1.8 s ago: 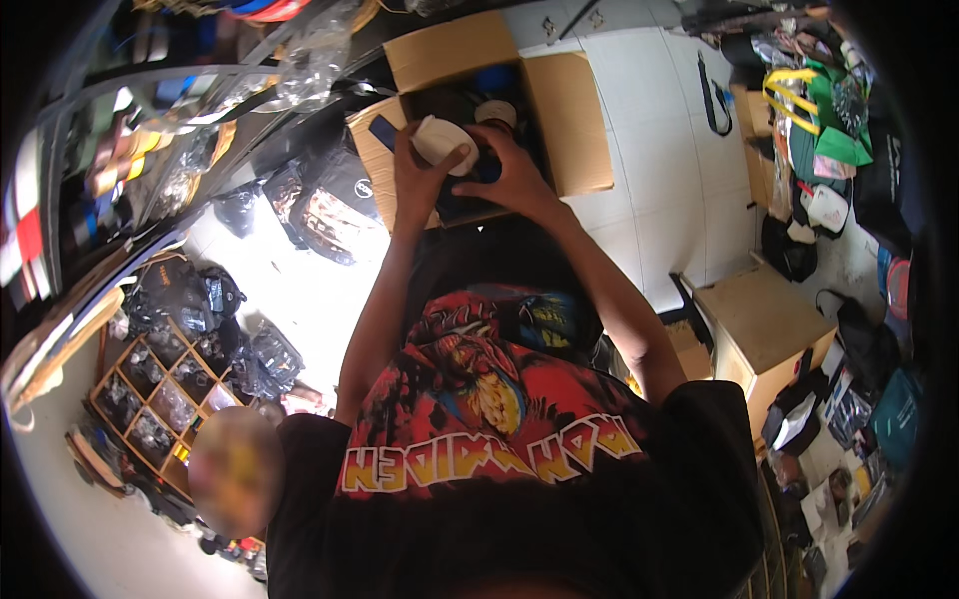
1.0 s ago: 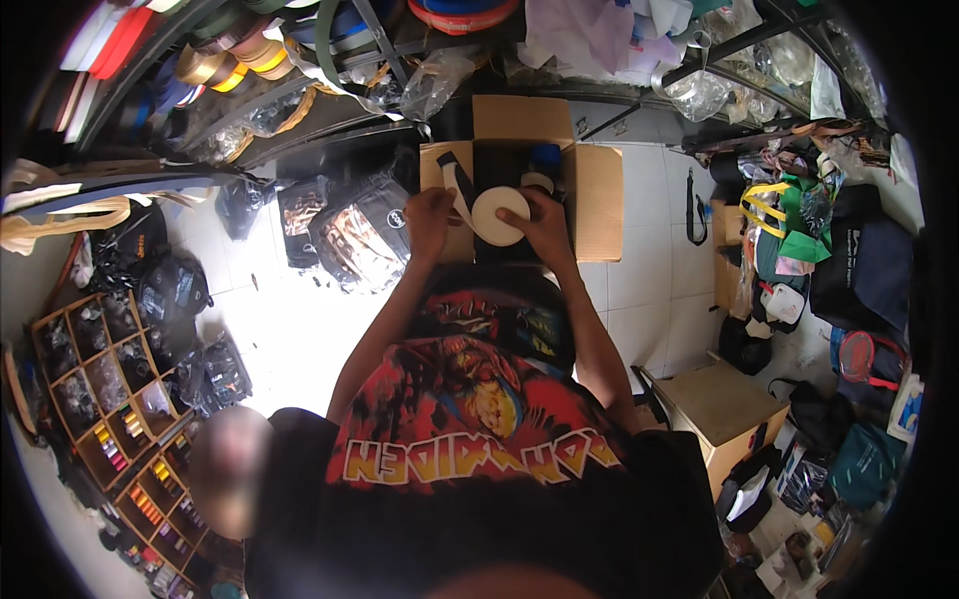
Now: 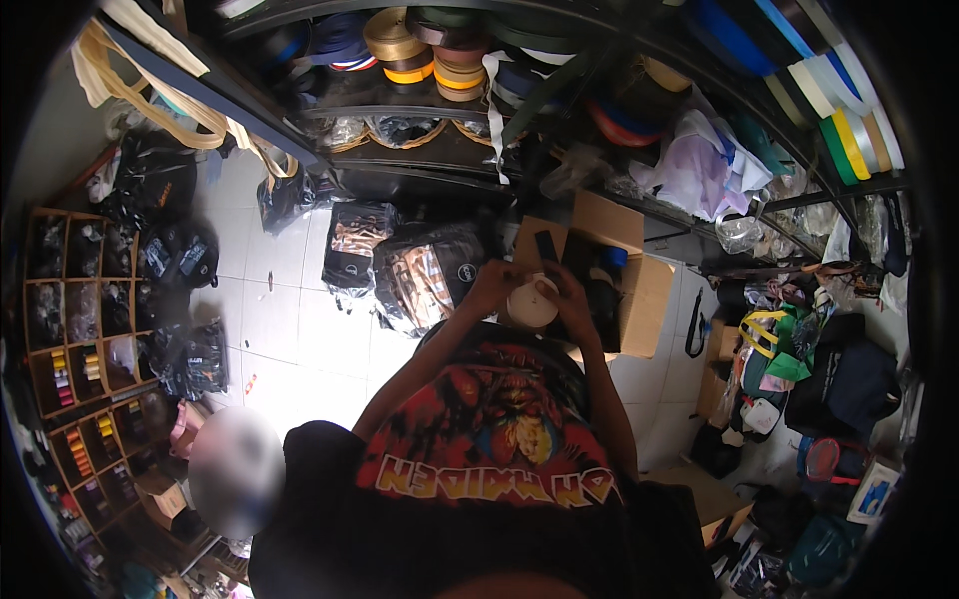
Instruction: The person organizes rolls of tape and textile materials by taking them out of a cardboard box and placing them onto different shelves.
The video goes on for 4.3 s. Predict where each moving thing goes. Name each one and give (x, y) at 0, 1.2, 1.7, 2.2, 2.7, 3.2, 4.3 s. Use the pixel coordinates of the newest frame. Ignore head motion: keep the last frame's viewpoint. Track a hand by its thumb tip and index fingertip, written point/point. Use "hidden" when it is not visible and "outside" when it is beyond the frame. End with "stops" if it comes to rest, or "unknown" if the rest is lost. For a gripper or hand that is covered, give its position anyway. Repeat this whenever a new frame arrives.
white webbing roll: (532, 301) (530, 330) (537, 334) (543, 305) (520, 276) (376, 116) (367, 21)
left hand: (529, 279)/(530, 273) (531, 306)/(526, 302) (526, 330)/(526, 315) (524, 296)/(523, 293) (525, 301)/(503, 257) (406, 137)/(366, 102) (390, 38)/(378, 13)
right hand: (540, 284)/(540, 272) (550, 309)/(546, 309) (556, 320)/(551, 320) (568, 292)/(561, 290) (549, 268)/(545, 270) (399, 142)/(424, 98) (381, 75)/(403, 35)

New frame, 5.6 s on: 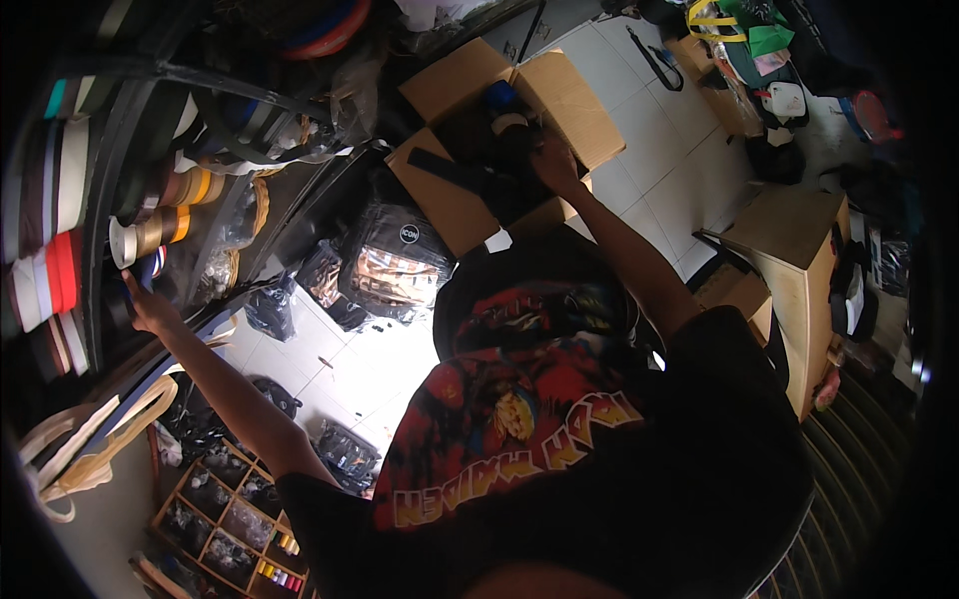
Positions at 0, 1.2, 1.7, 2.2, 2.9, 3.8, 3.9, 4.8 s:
dark brown webbing roll: hidden (470, 143) (475, 138) (511, 156) (209, 293) (129, 281) (130, 290) (132, 274)
left hand: (130, 270)/(130, 284) (465, 353)/(462, 354) (493, 363)/(490, 364) (485, 197)/(475, 195) (205, 303)/(209, 298) (124, 283)/(121, 304) (125, 290)/(122, 312) (123, 263)/(115, 277)
right hand: (530, 148)/(537, 139) (453, 153)/(461, 130) (471, 138)/(475, 116) (524, 142)/(522, 136) (383, 182)/(379, 180) (140, 259)/(125, 235) (148, 267)/(135, 241) (141, 253)/(129, 229)

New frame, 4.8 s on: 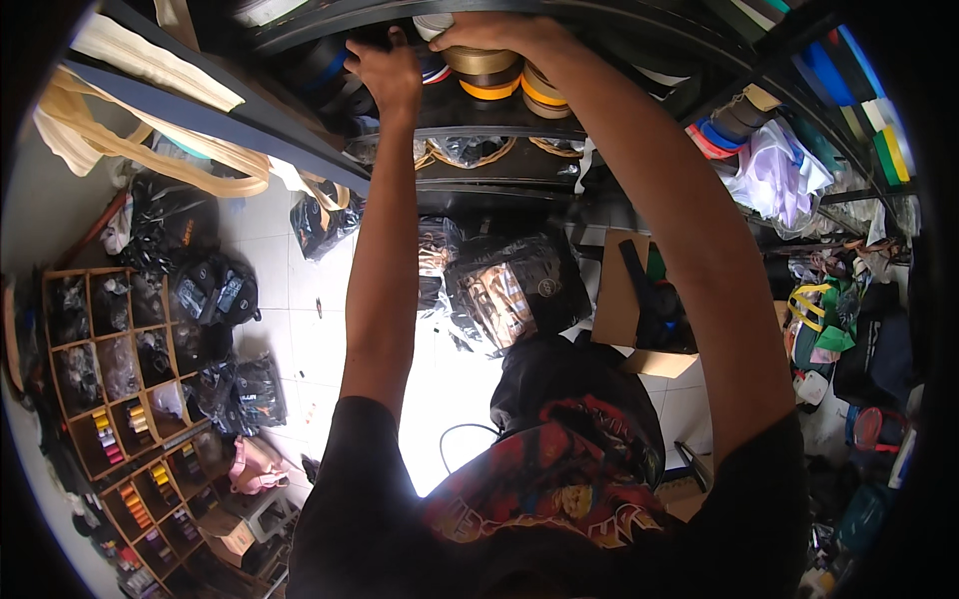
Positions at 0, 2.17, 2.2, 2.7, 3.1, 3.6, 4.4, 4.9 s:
green webbing roll: (653, 261) (653, 261) (653, 261) (626, 258) (624, 258) (678, 268) (695, 292) (636, 266)
left hand: (406, 30)/(365, 27) (640, 287)/(639, 276) (646, 281)/(646, 270) (629, 275)/(612, 240) (629, 270)/(611, 235) (687, 289)/(673, 243) (692, 280)/(688, 260) (620, 270)/(607, 242)
right hand: (436, 50)/(438, 23) (632, 343)/(635, 323) (633, 343)/(636, 322) (640, 348)/(648, 326) (640, 346)/(647, 326) (677, 321)/(691, 304) (701, 303)/(709, 269) (648, 266)/(647, 233)

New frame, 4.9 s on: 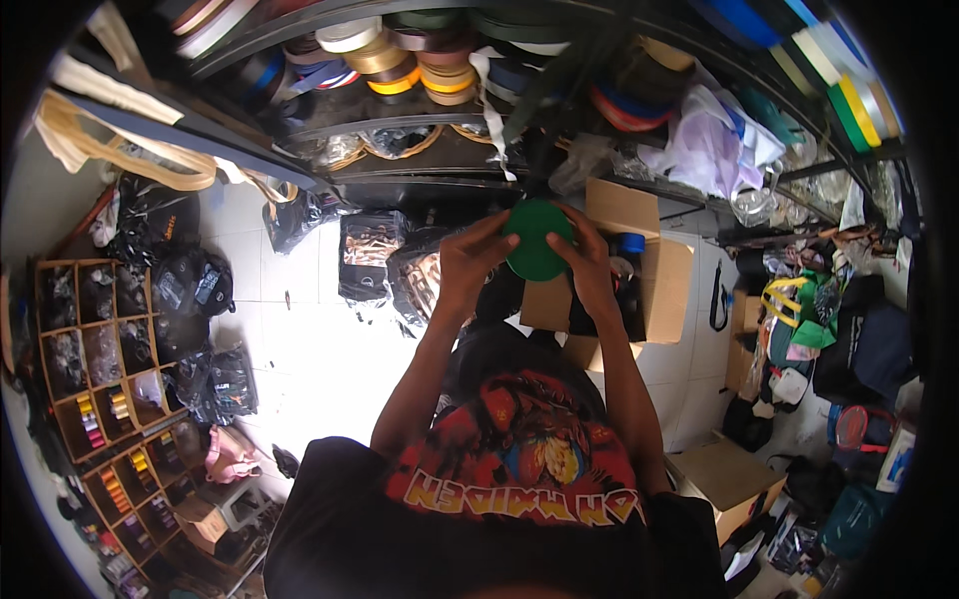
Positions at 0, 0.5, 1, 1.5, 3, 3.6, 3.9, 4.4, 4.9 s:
green webbing roll: (536, 240) (365, 137) (358, 128) (354, 146) (339, 30) stops
left hand: (515, 243)/(507, 217) (344, 117)/(355, 95) (342, 130)/(336, 103) (365, 164)/(336, 127) (336, 47)/(305, 32) (352, 37)/(311, 12) (346, 34)/(333, 25) (318, 68)/(298, 62) (376, 144)/(359, 109)
right hand: (548, 238)/(551, 207) (388, 109)/(398, 85) (387, 105)/(392, 102) (370, 179)/(392, 120) (387, 61)/(393, 25) (461, 207)/(462, 189) (485, 263)/(488, 248) (530, 330)/(534, 318) (586, 315)/(588, 308)

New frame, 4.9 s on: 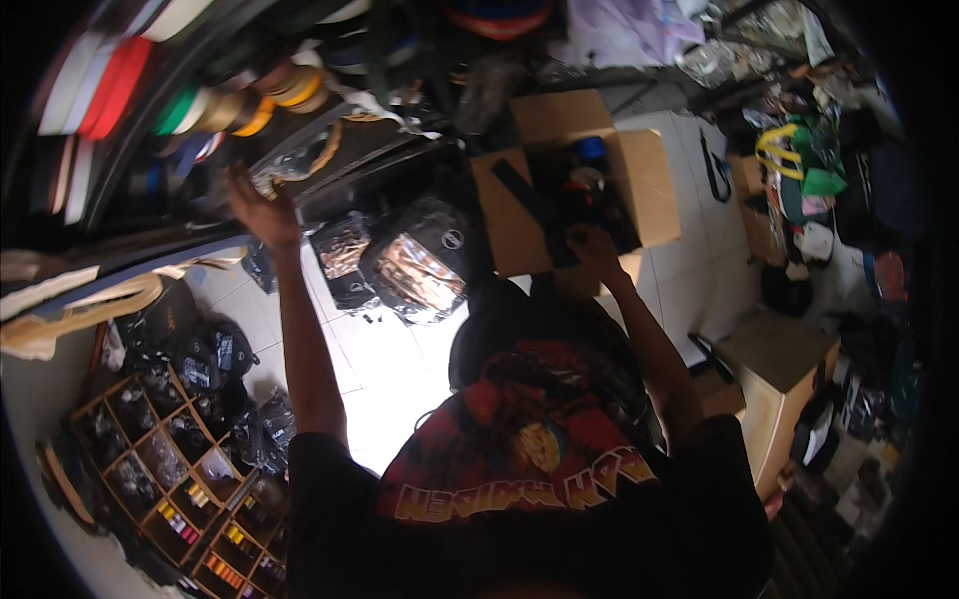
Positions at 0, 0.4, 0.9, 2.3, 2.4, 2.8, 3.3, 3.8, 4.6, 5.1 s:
beige webbing roll: (586, 178) (586, 178) (579, 175) (606, 189) (606, 187) (522, 169) (259, 215) (143, 179) (157, 139) (160, 140)
left hand: (276, 180)/(241, 160) (492, 289)/(487, 280) (562, 284)/(556, 277) (534, 255)/(527, 242) (558, 228)/(550, 216) (505, 181)/(500, 185) (265, 230)/(261, 227) (136, 183)/(133, 189) (153, 147)/(149, 158) (169, 129)/(160, 145)
right hand: (569, 241)/(569, 232) (590, 222)/(594, 202) (586, 168)/(592, 141) (604, 203)/(610, 189) (606, 201)/(610, 182) (533, 203)/(538, 140) (292, 232)/(270, 169) (202, 156)/(166, 116) (212, 114)/(187, 84) (197, 127)/(188, 95)

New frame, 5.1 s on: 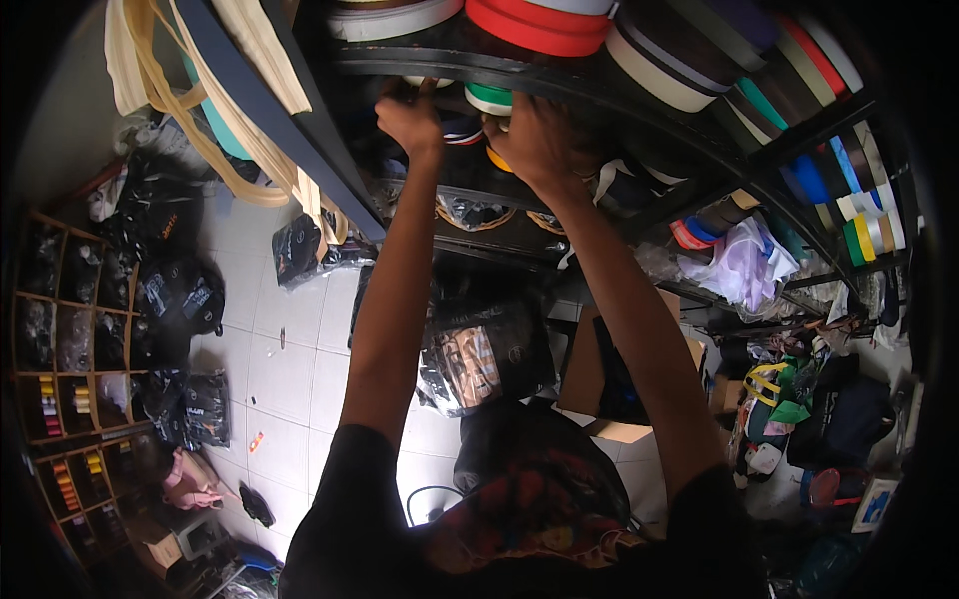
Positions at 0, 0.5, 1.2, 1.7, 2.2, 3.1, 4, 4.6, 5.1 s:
small red webbing roll: hidden hidden hidden hidden hidden hidden (637, 390) (614, 379) (645, 365)
left hand: (437, 82)/(409, 81) (437, 82)/(401, 79) (489, 185)/(484, 181) (602, 365)/(601, 362) (606, 429)/(602, 418) (593, 427)/(590, 417) (642, 390)/(631, 379) (597, 377)/(591, 376) (630, 386)/(619, 382)
right hand: (486, 117)/(508, 87) (471, 113)/(502, 89) (587, 370)/(595, 355) (620, 409)/(636, 393) (613, 400)/(630, 379) (605, 369)/(625, 343) (625, 408)/(639, 370) (611, 395)/(623, 363) (625, 398)/(638, 369)

